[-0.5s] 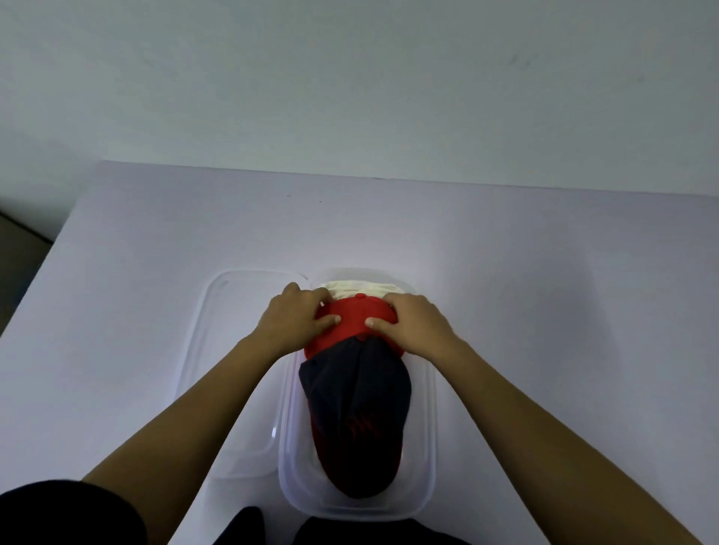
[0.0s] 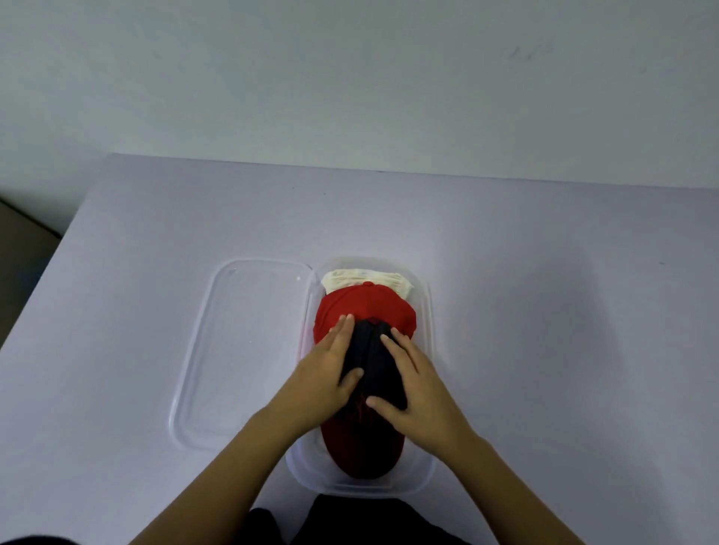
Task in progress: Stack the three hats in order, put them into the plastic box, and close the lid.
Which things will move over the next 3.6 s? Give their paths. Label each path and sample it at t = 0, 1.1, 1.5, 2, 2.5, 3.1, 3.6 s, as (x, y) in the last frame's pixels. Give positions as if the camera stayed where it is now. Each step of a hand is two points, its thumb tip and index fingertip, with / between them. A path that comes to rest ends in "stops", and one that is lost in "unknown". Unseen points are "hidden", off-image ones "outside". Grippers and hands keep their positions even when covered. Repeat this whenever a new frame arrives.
clear plastic lid: (243, 353) (196, 359) (302, 337) (369, 392) (365, 374) (364, 379) (399, 299)
clear plastic box: (363, 380) (363, 380) (363, 380) (363, 380) (363, 380) (364, 384) (397, 307)
stack of navy, red and cream caps: (364, 371) (364, 373) (364, 373) (364, 373) (364, 373) (364, 373) (394, 299)
left hand: (363, 364)/(353, 312) (170, 347)/(133, 325) (242, 373)/(224, 326) (331, 347)/(304, 306) (326, 340)/(310, 306) (317, 349)/(281, 317) (355, 301)/(336, 289)
right hand: (366, 394)/(381, 332) (416, 430)/(441, 403) (430, 373)/(453, 319) (424, 350)/(449, 322) (413, 341)/(437, 320) (421, 353)/(455, 333) (440, 323)/(463, 308)

